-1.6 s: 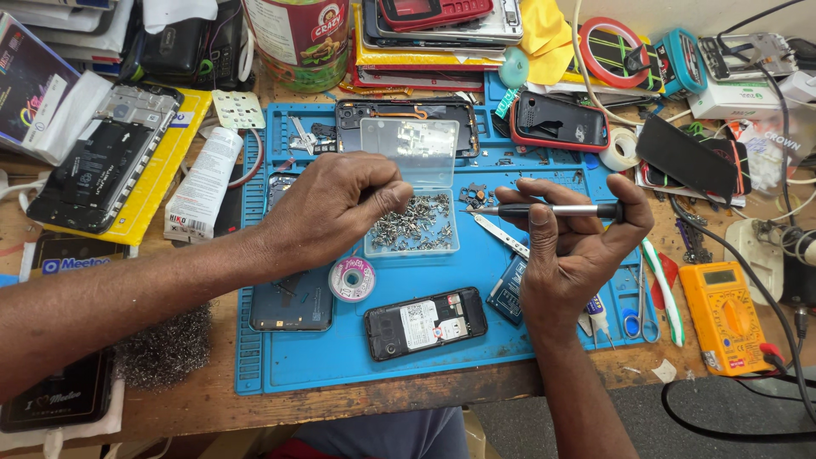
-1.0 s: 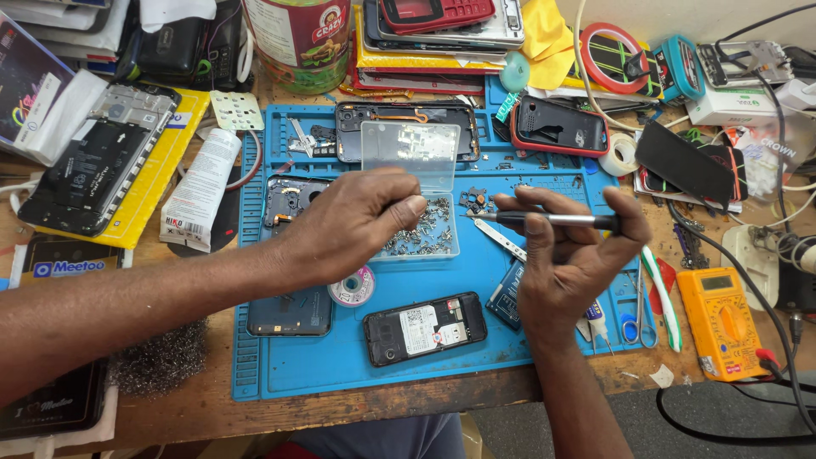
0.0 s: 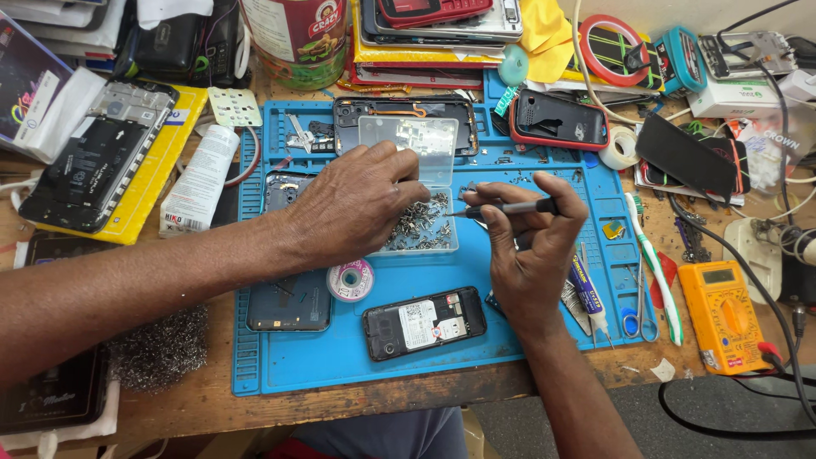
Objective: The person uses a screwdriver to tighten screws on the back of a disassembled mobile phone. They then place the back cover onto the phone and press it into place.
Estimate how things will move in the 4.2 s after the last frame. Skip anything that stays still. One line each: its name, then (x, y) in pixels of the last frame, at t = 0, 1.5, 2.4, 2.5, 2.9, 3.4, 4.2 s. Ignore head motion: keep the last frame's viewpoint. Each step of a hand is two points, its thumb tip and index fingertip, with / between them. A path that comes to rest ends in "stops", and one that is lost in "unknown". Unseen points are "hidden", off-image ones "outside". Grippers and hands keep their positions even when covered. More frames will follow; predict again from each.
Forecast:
precision screwdriver: (507, 209) (530, 209) (516, 293) (517, 294) (511, 296) (519, 304) (512, 314)
left hand: (392, 214)/(423, 195) (415, 231)/(421, 214) (392, 389)/(413, 317) (393, 387)/(413, 318) (394, 389)/(426, 318) stops
right hand: (485, 209)/(533, 179) (526, 205)/(576, 175) (507, 291)/(553, 259) (506, 291)/(552, 259) (505, 295)/(549, 263) (510, 301)/(560, 275) (495, 310)/(546, 284)

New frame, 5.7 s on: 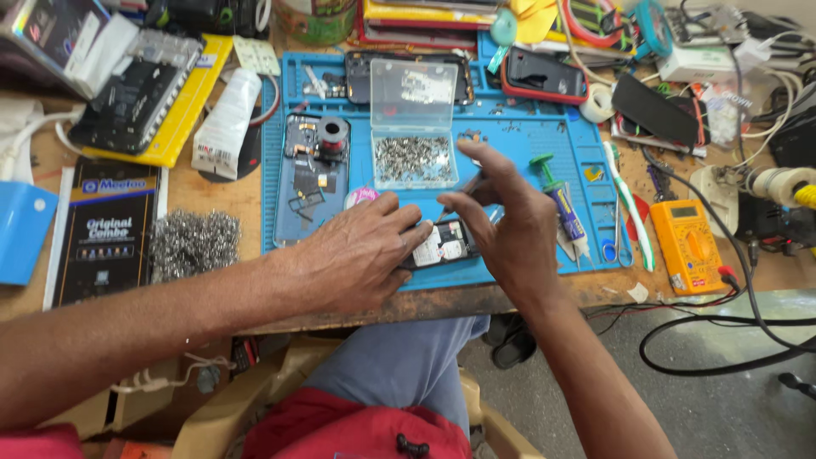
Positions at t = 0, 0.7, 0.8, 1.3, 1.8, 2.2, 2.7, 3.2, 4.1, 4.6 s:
precision screwdriver: (469, 191) (460, 188) (443, 192) (463, 189) (609, 183) (562, 135) (492, 105) (466, 115) (524, 147) (517, 247)
left hand: (401, 281)/(425, 230) (404, 279)/(427, 227) (403, 275)/(424, 228) (402, 275)/(426, 223) (399, 271)/(418, 217) (407, 337)/(417, 272) (389, 312)/(384, 266) (387, 312)/(382, 266) (400, 240)/(405, 198) (407, 264)/(415, 211)
right hand: (448, 203)/(462, 147) (436, 206)/(449, 148) (437, 205)/(445, 150) (449, 205)/(456, 152) (587, 178)/(705, 147) (548, 135)/(631, 86) (477, 117)/(514, 67) (456, 127)/(478, 80) (514, 150)/(574, 105) (505, 254)/(564, 229)

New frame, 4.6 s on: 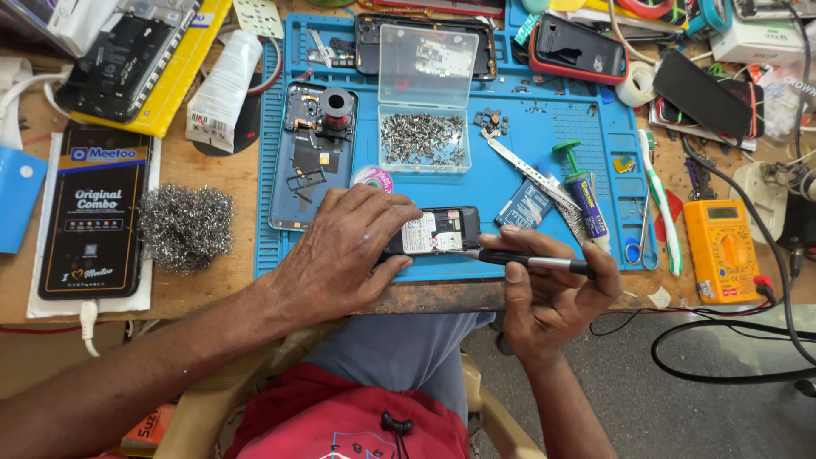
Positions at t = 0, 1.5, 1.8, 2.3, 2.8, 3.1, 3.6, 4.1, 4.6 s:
precision screwdriver: (525, 260) (497, 267) (480, 250) (455, 236) (465, 234) (473, 238) (468, 231) (461, 237) (460, 248)
left hand: (404, 269)/(416, 213) (401, 270)/(414, 217) (399, 267)/(421, 242) (400, 265)/(426, 248) stops
right hand: (512, 265)/(580, 247) (480, 275)/(526, 260) (462, 259)/(489, 220) (428, 250)/(443, 200) (450, 250)/(464, 206) (452, 256)/(476, 220) (450, 250)/(478, 204) (450, 256)/(467, 205) (453, 261)/(476, 218)

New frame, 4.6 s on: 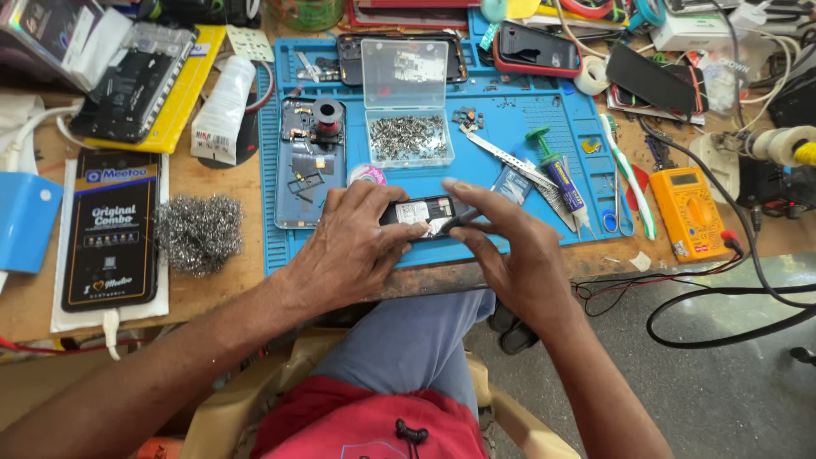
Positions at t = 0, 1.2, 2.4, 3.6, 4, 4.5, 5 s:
precision screwdriver: (456, 221) (535, 122) stops
small black phone with open back: (417, 218) (447, 204) (381, 211) (401, 208) (418, 203) (432, 213) (431, 213)
blue phone battery: (513, 185) (513, 185) (513, 185) (476, 205) (497, 192) (440, 219) (437, 217)
left hand: (403, 246)/(422, 223) (412, 232)/(433, 183) (330, 166)/(394, 140) (364, 161)/(422, 156) (386, 157)/(440, 165) (408, 163)/(461, 151) (406, 163)/(457, 154)
right hand: (452, 226)/(467, 179) (512, 171)/(497, 154) (524, 218)/(542, 189) (481, 220)/(483, 170) (514, 195)/(511, 165) (454, 220)/(458, 193) (456, 215)/(460, 189)

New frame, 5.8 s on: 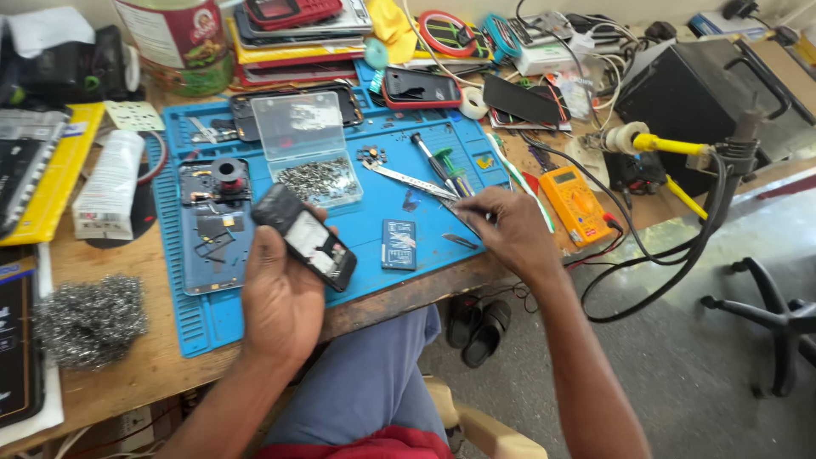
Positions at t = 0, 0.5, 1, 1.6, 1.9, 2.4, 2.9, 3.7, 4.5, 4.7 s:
small black phone with open back: (306, 238) (297, 243) (309, 275) (379, 307) (422, 377) (399, 352) stops
small metal blade: (460, 241) (444, 228) hidden hidden hidden (396, 348) (395, 347) (391, 348) stops
left hand: (259, 232)/(289, 203) (278, 242)/(259, 192) (335, 298)/(285, 250) (374, 380)/(323, 331) (380, 363)/(387, 330) (375, 355)/(380, 337) stops
right hand: (460, 218)/(454, 208) (449, 235)/(457, 232) (461, 223)/(460, 214) (394, 304)/(385, 283) (455, 336)/(443, 314) (406, 354)/(404, 343) (401, 354)/(399, 341) (402, 350)/(395, 341) (398, 355)/(394, 342) (396, 354)/(393, 342)

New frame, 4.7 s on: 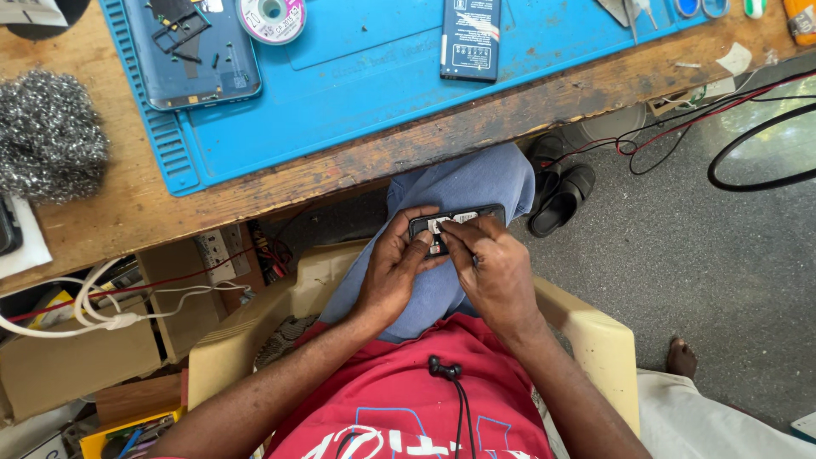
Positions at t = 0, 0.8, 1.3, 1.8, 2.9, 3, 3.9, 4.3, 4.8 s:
small metal blade: (439, 227) (448, 231) (454, 233) (444, 237) (444, 233) (442, 232) (439, 230) (441, 225) (452, 263)
right hand: (449, 237)/(447, 222) (446, 241)/(442, 232) (464, 245)/(462, 231) (452, 241)/(454, 229) (452, 238)/(456, 227) (450, 238)/(454, 227) (448, 237)/(450, 225) (448, 231)/(449, 219) (463, 264)/(461, 257)

